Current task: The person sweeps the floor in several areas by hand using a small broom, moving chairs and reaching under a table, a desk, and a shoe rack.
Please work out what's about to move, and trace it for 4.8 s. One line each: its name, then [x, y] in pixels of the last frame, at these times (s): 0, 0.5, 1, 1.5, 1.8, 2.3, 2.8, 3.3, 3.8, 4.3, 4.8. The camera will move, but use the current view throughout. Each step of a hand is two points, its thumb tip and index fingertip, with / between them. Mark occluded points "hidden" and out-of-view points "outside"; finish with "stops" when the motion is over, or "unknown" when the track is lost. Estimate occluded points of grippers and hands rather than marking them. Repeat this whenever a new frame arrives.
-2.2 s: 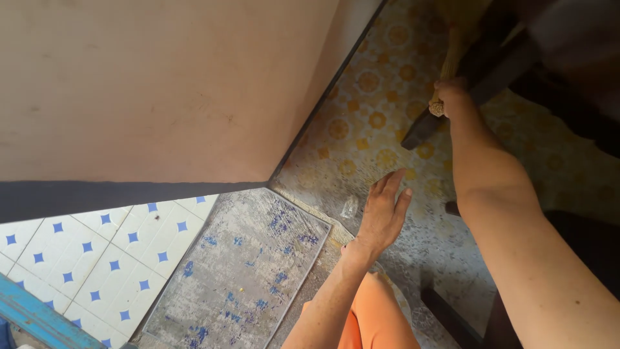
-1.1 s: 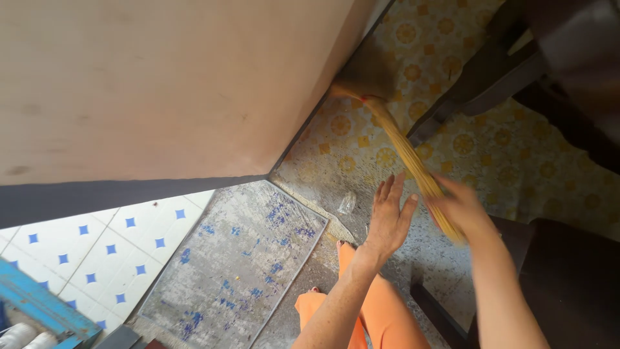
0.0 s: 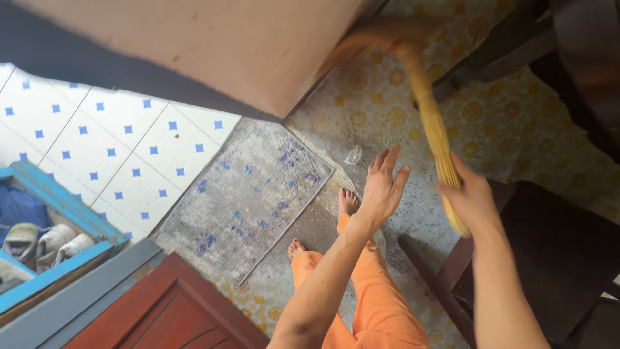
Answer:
small straw broom: [422, 97] [337, 181] [348, 146] [329, 152] [300, 202] [139, 299] [248, 259] [349, 208] [437, 255] [368, 228] [345, 132]
gray doormat with blue speckles: [247, 197] [247, 197] [246, 192] [243, 195] [228, 197] [134, 191] [73, 26] stops
left hand: [406, 168]/[395, 145] [325, 208]/[320, 195] [322, 179]/[318, 167] [312, 165]/[313, 160] [273, 172]/[277, 170] [68, 183]/[69, 180] [227, 224]/[217, 190] [336, 271]/[332, 244] [387, 278]/[385, 255] [380, 256]/[364, 234] [346, 221]/[336, 203]
right hand: [437, 187]/[448, 157] [355, 250]/[363, 221] [335, 175]/[341, 167] [328, 199]/[335, 183] [303, 265]/[310, 242] outside/[188, 312] outside/[277, 312] [360, 243]/[358, 244] [442, 332]/[442, 309] [423, 301]/[414, 290] [354, 176]/[358, 164]

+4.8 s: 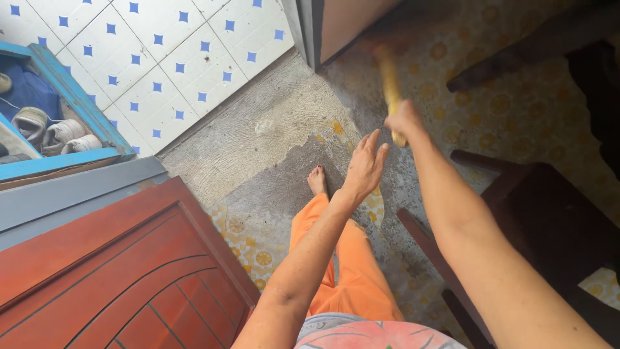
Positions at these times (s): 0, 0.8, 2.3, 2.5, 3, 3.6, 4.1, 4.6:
small straw broom: [389, 78] [325, 118] [426, 106] [496, 19] [428, 53] [466, 19] [417, 88] [323, 119]
left hand: [386, 147]/[376, 131] [353, 160]/[345, 143] [400, 155]/[397, 135] [432, 122]/[430, 94] [425, 112]/[420, 94] [450, 106]/[443, 88] [433, 139]/[427, 123] [391, 157]/[384, 135]
right hand: [386, 125]/[393, 114] [353, 154]/[350, 155] [428, 167]/[418, 166] [467, 72]/[461, 81] [437, 98]/[437, 98] [438, 67]/[449, 60] [431, 180]/[444, 155] [364, 160]/[366, 143]

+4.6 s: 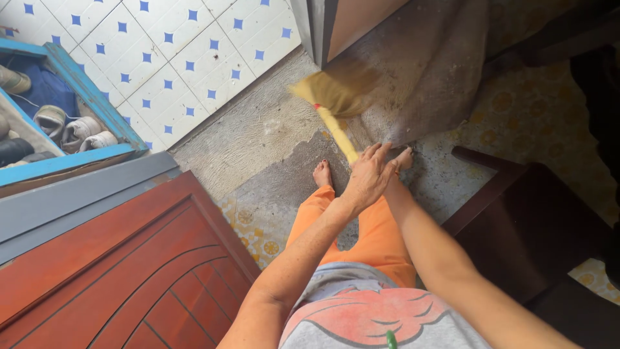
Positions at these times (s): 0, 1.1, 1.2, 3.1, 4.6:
small straw broom: [330, 121] [273, 119] [269, 127] [276, 341] [235, 263]
left hand: [393, 164]/[387, 143] [330, 191]/[311, 165] [331, 197]/[312, 173] [261, 322]/[256, 311] [230, 296]/[225, 284]
right hand: [368, 160]/[370, 145] [321, 198]/[314, 183] [323, 205]/[320, 189] [269, 299]/[268, 296] [257, 246]/[264, 245]

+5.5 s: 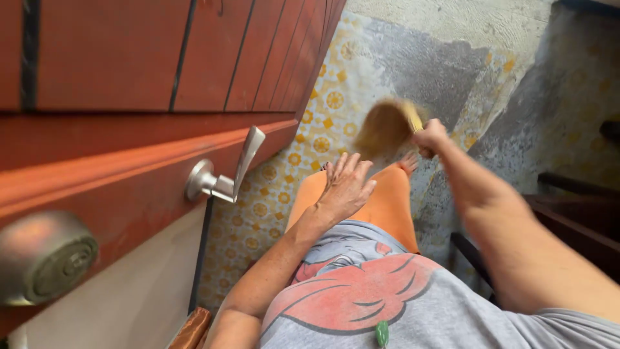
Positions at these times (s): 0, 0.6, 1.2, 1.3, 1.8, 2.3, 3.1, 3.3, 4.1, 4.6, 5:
small straw broom: [407, 114] [339, 194] [256, 207] [244, 225] [190, 254] [175, 206] [236, 105] [241, 126] [274, 130] [329, 179] [384, 235]
red-brown wooden door: [165, 87] [207, 129] [223, 132] [245, 121] [308, 108] [307, 136] [319, 147] [319, 147] [319, 147] [360, 135] [390, 53]
left hand: [373, 185]/[369, 166] [278, 201]/[251, 175] [218, 239]/[157, 231] [229, 235]/[164, 217] [258, 225]/[235, 194] [202, 228]/[192, 204] [222, 184]/[226, 170] [226, 185]/[230, 171] [259, 200]/[264, 187] [339, 235]/[349, 229] [370, 217]/[375, 203]
right hand: [414, 137]/[420, 137] [359, 212]/[358, 208] [295, 209]/[289, 203] [270, 208]/[257, 194] [219, 229]/[207, 213] [207, 229]/[209, 207] [255, 128]/[249, 125] [244, 168]/[245, 161] [283, 166]/[282, 161] [340, 231]/[344, 232] [378, 296]/[379, 288]

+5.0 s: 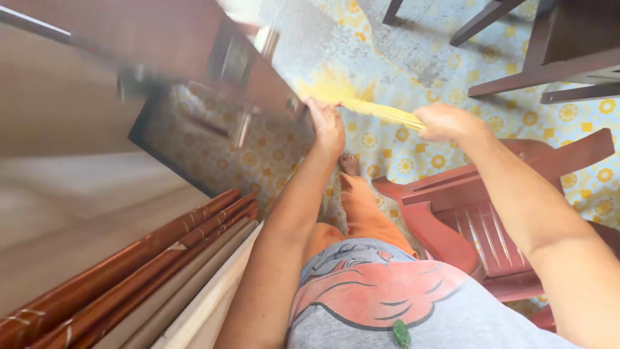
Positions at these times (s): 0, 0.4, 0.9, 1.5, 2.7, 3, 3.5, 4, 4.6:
small straw broom: [360, 106] [415, 71] [305, 57] [277, 79] outside outside outside outside outside
red-brown wooden door: [184, 53] [124, 149] [134, 195] stops
left hand: [335, 114]/[326, 106] [333, 132]/[323, 127] [327, 120]/[326, 121] [272, 99]/[273, 102] outside outside outside outside outside
right hand: [426, 132]/[421, 129] [453, 128]/[456, 126] [329, 77]/[328, 84] [293, 80]/[294, 85] outside outside outside outside outside

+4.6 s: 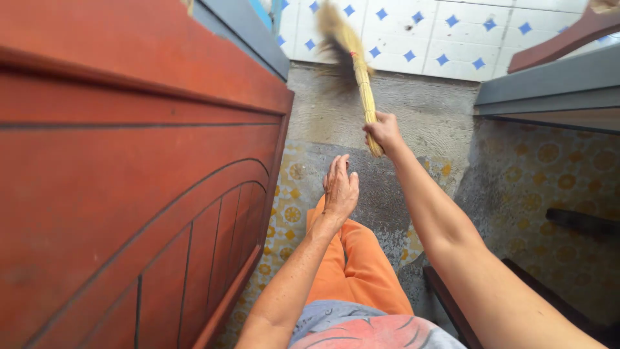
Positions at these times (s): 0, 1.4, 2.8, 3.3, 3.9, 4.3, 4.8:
small straw broom: [359, 70] [384, 75] [581, 168] [523, 143] [451, 50] [411, 19] [373, 6]
left hand: [355, 176]/[346, 157] [395, 129]/[386, 113] [573, 217]/[551, 197] [494, 157]/[478, 151] [449, 130]/[437, 128] [387, 87]/[369, 87] [375, 68]/[366, 71]
right hand: [365, 127]/[364, 119] [406, 112]/[404, 112] [575, 258]/[547, 240] [507, 161]/[508, 163] [474, 153]/[463, 146] [409, 86]/[409, 73] [391, 38]/[386, 34]

